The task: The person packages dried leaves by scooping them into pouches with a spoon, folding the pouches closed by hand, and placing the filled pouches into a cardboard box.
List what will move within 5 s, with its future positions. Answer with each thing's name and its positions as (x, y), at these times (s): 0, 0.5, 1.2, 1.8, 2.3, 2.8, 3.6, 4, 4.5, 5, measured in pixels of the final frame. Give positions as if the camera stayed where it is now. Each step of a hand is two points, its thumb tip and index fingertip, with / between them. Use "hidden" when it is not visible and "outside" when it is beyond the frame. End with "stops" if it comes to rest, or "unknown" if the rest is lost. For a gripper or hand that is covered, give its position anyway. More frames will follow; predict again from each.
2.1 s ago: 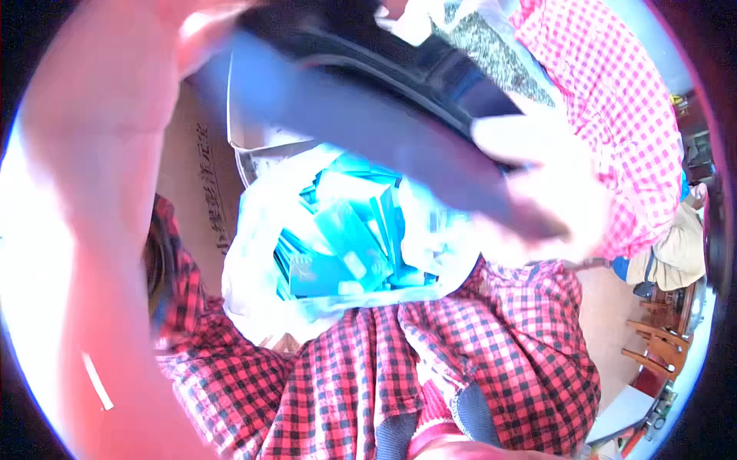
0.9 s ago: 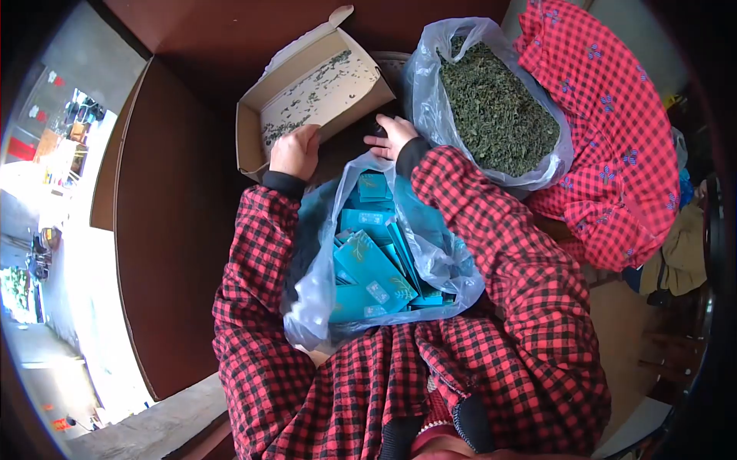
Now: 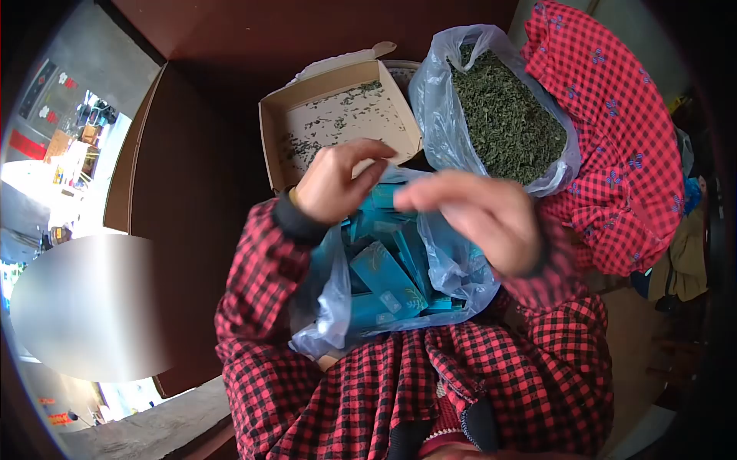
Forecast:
clear plastic spoon: hidden hidden hidden hidden (497, 220) (503, 224) (514, 197) (521, 177) (523, 167) (501, 182)
teal foil pouch: hidden hidden hidden hidden (407, 283) (414, 229) (471, 195) (458, 199) (477, 214) (481, 220)
left hand: (379, 172)/(390, 164) (398, 358)/(408, 264) (256, 213)/(194, 62) (291, 312)/(269, 196) (424, 259)/(416, 220) (416, 216)/(404, 183) (486, 207)/(482, 175) (478, 221)/(476, 182) (475, 238)/(474, 175) (491, 251)/(479, 180)
right hand: (441, 197)/(412, 191) (470, 236)/(448, 231) (474, 131)/(461, 123) (522, 236)/(519, 231) (503, 228)/(502, 219) (514, 231)/(512, 226) (487, 222)/(490, 206) (502, 222)/(505, 213) (501, 222)/(509, 207) (497, 242)/(508, 231)

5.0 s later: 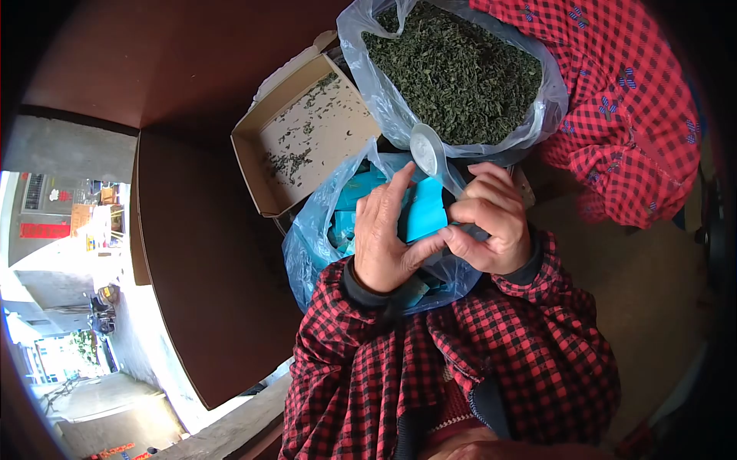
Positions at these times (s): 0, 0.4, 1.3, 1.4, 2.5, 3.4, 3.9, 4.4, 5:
clear plastic spoon: (435, 162) (477, 131) (470, 98) (473, 93) (465, 114) (467, 114) (470, 72) (465, 97) (474, 66)
teal foil pouch: (423, 212) (402, 197) (416, 94) (424, 94) (423, 87) (420, 90) (426, 95) (421, 92) (433, 73)
left hand: (450, 239)/(411, 166) (434, 223)/(397, 163) (433, 98)/(413, 89) (442, 102)/(418, 89) (447, 97)/(412, 79) (442, 101)/(407, 82) (445, 105)/(411, 84) (444, 102)/(409, 83) (451, 87)/(415, 62)
right hand: (443, 233)/(457, 217) (491, 183)/(486, 172) (492, 94)/(488, 92) (496, 89)/(493, 87) (486, 110)/(484, 104) (489, 108)/(484, 100) (495, 79)/(491, 72) (492, 96)/(487, 89) (496, 71)/(492, 64)

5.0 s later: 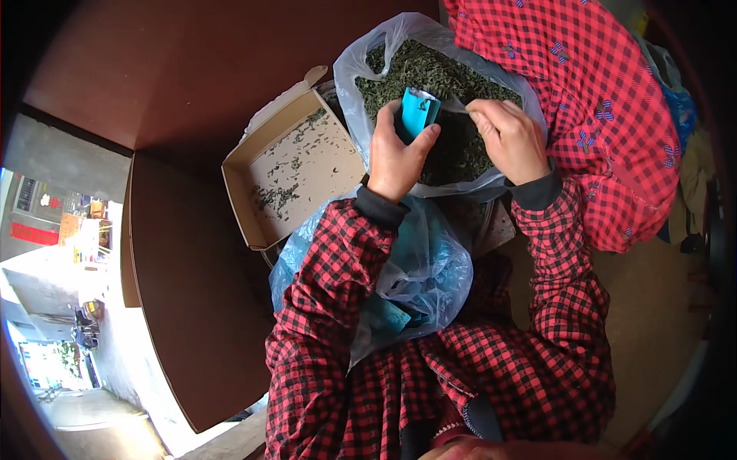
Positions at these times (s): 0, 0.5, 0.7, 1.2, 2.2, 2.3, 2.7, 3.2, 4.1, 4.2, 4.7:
clear plastic spoon: (456, 108) (449, 81) (452, 103) (449, 162) stops
teal foil pouch: (417, 116) (416, 109) (407, 102) (412, 101) (392, 122) (385, 124) (348, 112) (310, 183) (304, 185) (299, 188) (311, 205)
left hand: (434, 130)/(400, 104) (435, 120)/(399, 94) (430, 113)/(392, 90) (430, 116)/(392, 84) (415, 124)/(378, 91) (413, 125)/(376, 87) (368, 132)/(336, 86) (317, 184)/(306, 158) (311, 194)/(309, 178) (307, 197)/(305, 181) (311, 209)/(313, 200)
right hand: (476, 114)/(473, 107) (484, 95)/(473, 85) (482, 115)/(474, 106) (437, 108)/(435, 93) (404, 116)/(405, 114) (397, 121)/(400, 117) (368, 115)/(362, 102) (316, 174)/(309, 168) (316, 186)/(302, 178) (309, 189)/(296, 172) (322, 208)/(328, 197)

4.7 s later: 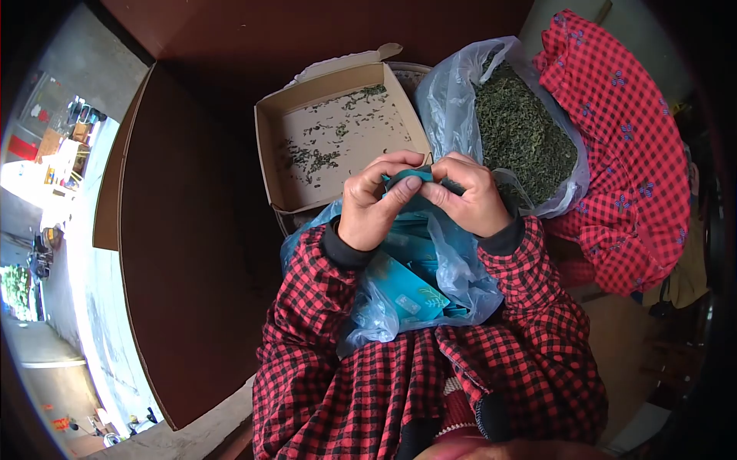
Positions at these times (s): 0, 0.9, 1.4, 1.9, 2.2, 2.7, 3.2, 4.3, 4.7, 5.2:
teal foil pouch: (412, 179) (418, 201) (460, 230) (472, 214) (474, 221) (478, 240) (475, 252) (470, 227) (465, 222) (434, 218)
left hand: (418, 184)/(420, 175) (385, 148)/(388, 156) (450, 184)/(446, 184) (450, 197)/(446, 194) (449, 201)/(446, 196) (459, 213)/(443, 221) (459, 216)/(435, 230) (456, 219)/(457, 204) (448, 210)/(445, 203) (416, 205)/(415, 203)
right hand: (422, 187)/(432, 178) (433, 230)/(430, 236) (453, 201)/(454, 207) (474, 192)/(470, 201) (473, 195)/(467, 201) (485, 193)/(484, 206) (479, 199)/(483, 216) (474, 210)/(474, 199) (466, 215)/(465, 207) (439, 237)/(448, 233)

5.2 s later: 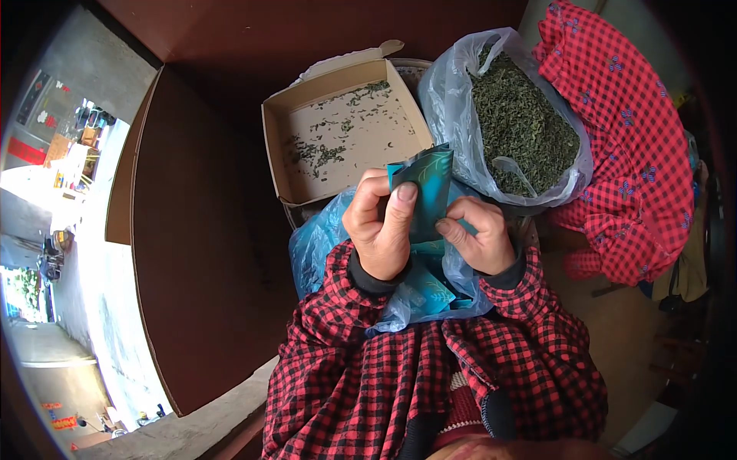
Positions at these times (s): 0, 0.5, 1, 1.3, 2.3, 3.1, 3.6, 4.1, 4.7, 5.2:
teal foil pouch: (424, 194) (441, 188) (372, 70) stops
teal foil pouch: hidden hidden hidden hidden hidden (412, 221) (447, 213) (474, 245) (449, 204) (445, 196)
left hand: (412, 188)/(412, 186) (422, 178)/(415, 179) (361, 67)/(358, 66) (366, 78)/(364, 82) (413, 202)/(415, 192) (401, 210)/(402, 208) (418, 214)/(415, 213) (491, 253)/(493, 221) (480, 241)/(455, 168) (468, 216)/(436, 150)
right hand: (438, 222)/(448, 219) (480, 189)/(478, 190) (505, 189)/(500, 191) (510, 184)/(506, 186) (446, 276)/(438, 259) (446, 291)/(440, 279) (468, 238)/(498, 191) (456, 261)/(473, 203) (449, 268)/(457, 212) (479, 254)/(488, 212)

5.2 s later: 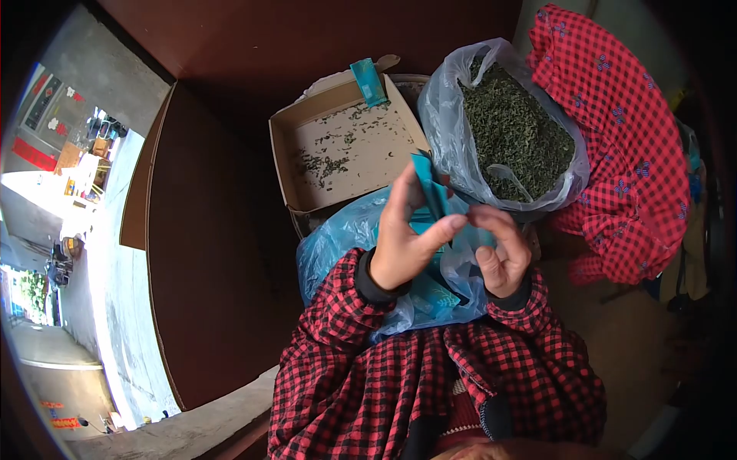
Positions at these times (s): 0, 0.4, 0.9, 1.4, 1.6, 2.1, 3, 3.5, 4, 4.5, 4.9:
teal foil pouch: (435, 200) (461, 211) (459, 211) (465, 224) (466, 218) (466, 228) stops
left hand: (457, 218)/(426, 159) (461, 233)/(465, 177) (462, 232)/(466, 177) (471, 236)/(480, 189) (472, 236)/(481, 189) (472, 240)/(484, 198) (473, 237)/(479, 197) unknown
right hand: (469, 254)/(477, 214) (478, 232)/(491, 197) (481, 229)/(489, 204) (473, 241)/(473, 214) (475, 235)/(473, 213) (474, 245)/(475, 222) (489, 236)/(482, 217) (486, 231)/(478, 210) (489, 231)/(480, 206) (485, 237)/(482, 206) (484, 238)/(482, 207)

